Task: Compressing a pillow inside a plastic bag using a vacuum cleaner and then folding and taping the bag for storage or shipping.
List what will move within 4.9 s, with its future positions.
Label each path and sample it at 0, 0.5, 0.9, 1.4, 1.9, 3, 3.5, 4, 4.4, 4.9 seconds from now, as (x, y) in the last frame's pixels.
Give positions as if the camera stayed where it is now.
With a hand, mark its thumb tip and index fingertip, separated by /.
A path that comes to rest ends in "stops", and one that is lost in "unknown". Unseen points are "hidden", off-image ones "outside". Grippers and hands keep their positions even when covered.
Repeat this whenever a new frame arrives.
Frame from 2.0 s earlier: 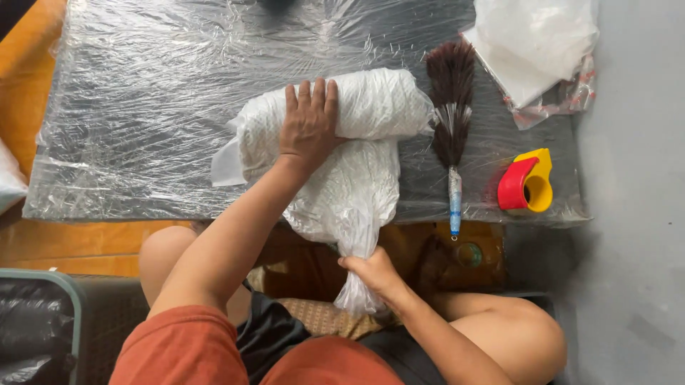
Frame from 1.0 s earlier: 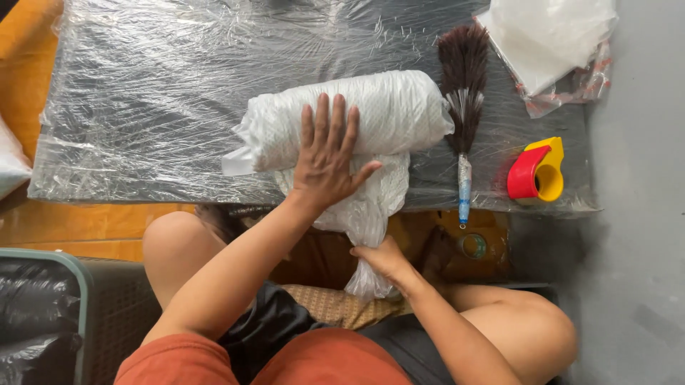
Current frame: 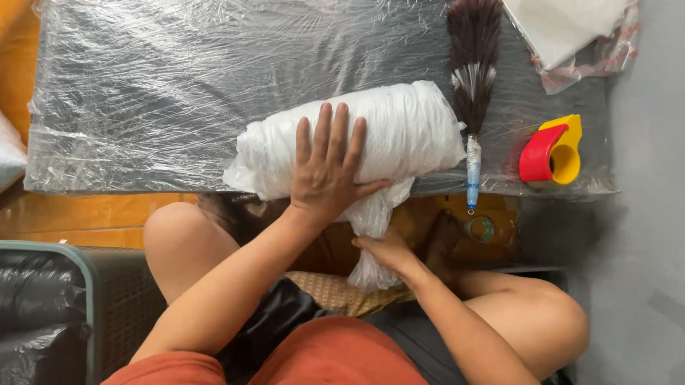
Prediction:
white pillow in clear plastic bag: (351, 148) (355, 142) (356, 132) (349, 127) (352, 111) (355, 100) (344, 104) (357, 91) (350, 82) (354, 83)
left hand: (393, 178)/(363, 115) (387, 154)/(359, 92) (389, 132)/(362, 64) (385, 123)/(360, 60) (374, 72)/(352, 19) (405, 38)/(375, 1) unknown
right hand: (354, 242)/(360, 234) (357, 244)/(365, 235) (363, 242)/(367, 233) (358, 241)/(360, 238) (356, 239)/(359, 237) (354, 239)/(357, 231) (352, 237)/(354, 235) (352, 219)/(350, 216) (353, 223)/(352, 227) (354, 221)/(353, 219)

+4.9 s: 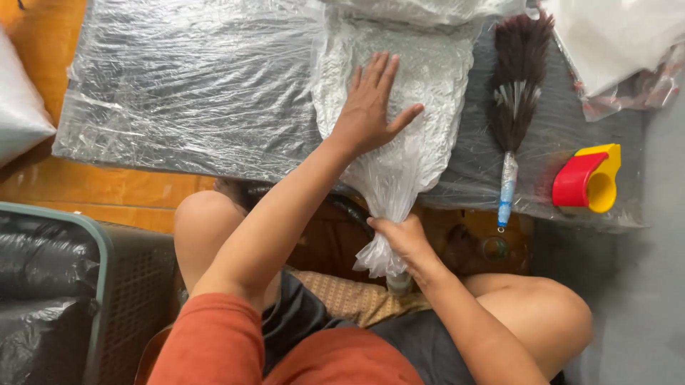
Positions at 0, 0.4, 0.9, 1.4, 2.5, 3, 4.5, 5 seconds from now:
white pillow in clear plastic bag: (394, 86) (387, 74) (386, 75) (384, 73) (388, 69) (397, 69) (397, 78) (393, 67)
vacuum hose with grey nozzle handle: (399, 282) (393, 285) (382, 282) (384, 282) (390, 273) (382, 282) (354, 273) (349, 270)
left hand: (415, 111)/(394, 59) (358, 122)/(324, 127) (350, 116)/(328, 119) (319, 94)/(328, 116) (354, 105)/(340, 117) (335, 199)/(377, 215) (361, 286)/(362, 278) (362, 290)/(356, 282)
right hand: (376, 222)/(374, 220) (366, 216)/(375, 216) (361, 210)/(367, 217) (363, 207)/(374, 219) (358, 203)/(370, 219) (364, 193)/(371, 210) (367, 150)/(345, 174) (360, 150)/(343, 170)

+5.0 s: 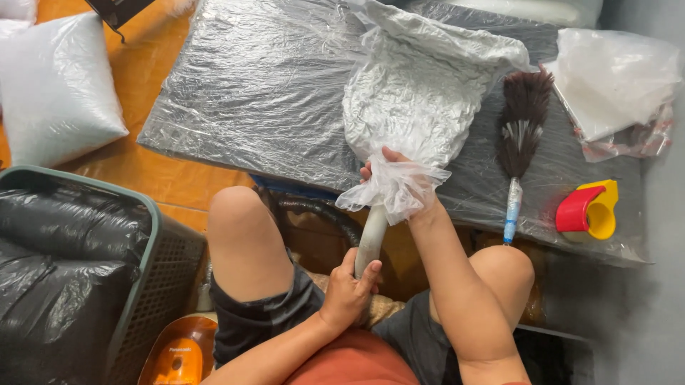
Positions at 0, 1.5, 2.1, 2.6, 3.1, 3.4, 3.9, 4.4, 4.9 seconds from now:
white pillow in clear plastic bag: (420, 91) (414, 98) (413, 104) (407, 107) (385, 147) (383, 151) (405, 107) (414, 112) (415, 109)
vacuum hose with grey nozzle handle: (369, 248) (311, 271) (449, 267) stops
left hand: (379, 265)/(373, 263) (310, 261)/(328, 264) (414, 268)/(409, 244) (416, 258)/(414, 260) (172, 377)/outside outside outside (189, 368)/outside (361, 128)/(346, 150)
right hand: (389, 152)/(375, 164) (405, 200)/(400, 198) (397, 205)/(410, 211) (406, 209)/(424, 215) (412, 200)/(426, 196) (406, 198)/(418, 191) (411, 214)/(419, 211) (407, 218)/(420, 223) (426, 213)/(430, 220)

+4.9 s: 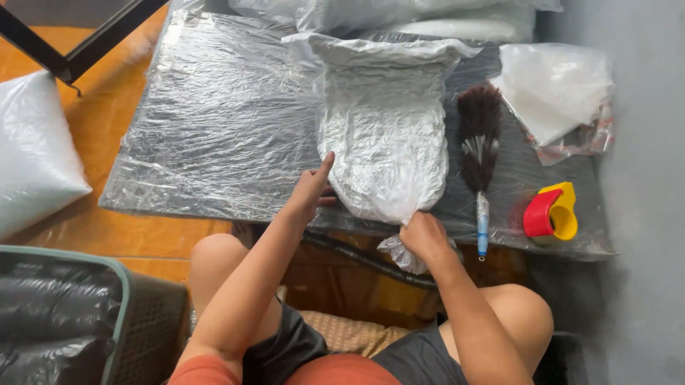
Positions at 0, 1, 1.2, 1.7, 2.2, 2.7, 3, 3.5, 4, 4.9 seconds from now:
white pillow in clear plastic bag: (383, 126) (341, 132) (346, 137) (358, 77) (357, 122) (358, 130) (354, 134) (340, 98) (344, 130) (343, 147)
left hand: (334, 150)/(321, 172) (302, 151)/(283, 163) (305, 148)/(289, 164) (460, 154)/(411, 68) (414, 200)/(411, 155) (313, 168)/(285, 164) (324, 163)/(306, 174) (345, 124)/(330, 114) (357, 187)/(332, 155) (310, 149)/(288, 165)
right hand: (407, 225)/(412, 232) (365, 231)/(369, 234) (366, 242)/(373, 243) (374, 221)/(367, 228) (371, 238)/(387, 234) (382, 235)/(394, 226) (382, 236)/(393, 229) (368, 225)/(374, 225) (370, 219)/(361, 222) (380, 241)/(390, 250)

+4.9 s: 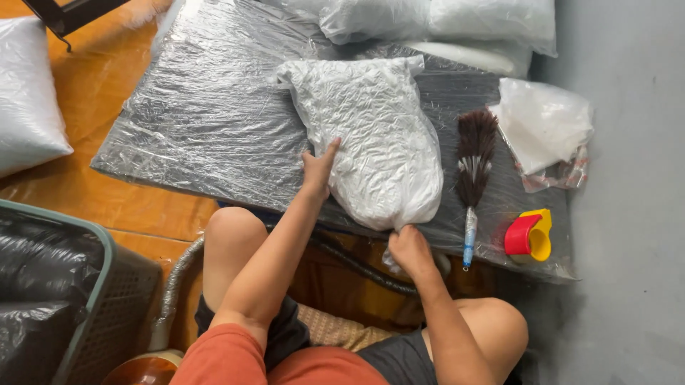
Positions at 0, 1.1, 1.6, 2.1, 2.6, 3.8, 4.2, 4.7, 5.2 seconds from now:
white pillow in clear plastic bag: (369, 139) (377, 117) (378, 121) (383, 124) (384, 125) (394, 121) (399, 136) (391, 140) (394, 126)
left hand: (339, 136)/(310, 150) (407, 198)/(415, 156) (347, 190)/(339, 204) (345, 184)/(337, 194) (370, 218)/(373, 226) (364, 227)/(362, 227) (362, 229)/(363, 229) (357, 223)/(352, 229) (362, 223)/(359, 227)
right hand: (394, 234)/(400, 244) (371, 218)/(378, 229) (371, 217)/(378, 226) (366, 223)/(376, 229) (369, 231)/(368, 237) (366, 253)/(364, 240) (430, 264)/(432, 250) (384, 252)/(382, 251) (362, 219)/(356, 233)

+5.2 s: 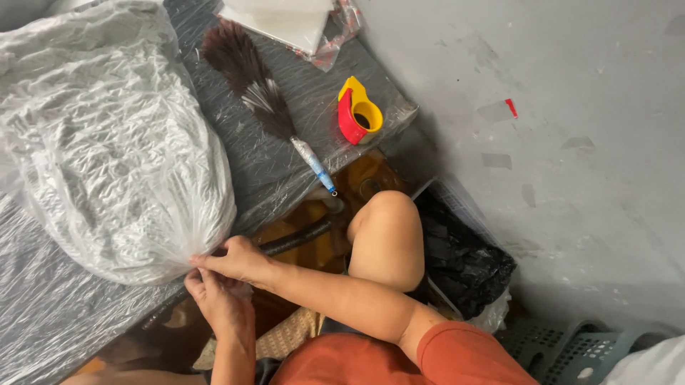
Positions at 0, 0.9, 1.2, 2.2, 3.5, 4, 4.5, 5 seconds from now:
white pillow in clear plastic bag: (116, 144) (113, 141) (118, 146) (121, 178) (110, 195) (138, 178) (137, 188) (138, 193)
yellow tape dispenser with red tape: (359, 112) (359, 112) (359, 112) (363, 95) (241, 256) (251, 246) (250, 251) (245, 259)
left hand: (199, 267)/(206, 265) (199, 263)/(197, 256) (204, 262)/(211, 261) (198, 268)/(217, 262) (175, 287)/(223, 266) (216, 258)/(238, 256) (210, 264)/(230, 263) (206, 268)/(228, 269)
right hand: (196, 262)/(212, 270) (210, 255)/(222, 258) (313, 115)/(320, 109) (387, 98)/(383, 101) (258, 243)/(255, 241) (267, 233)/(265, 229) (263, 240)/(265, 234) (254, 255)/(262, 247)

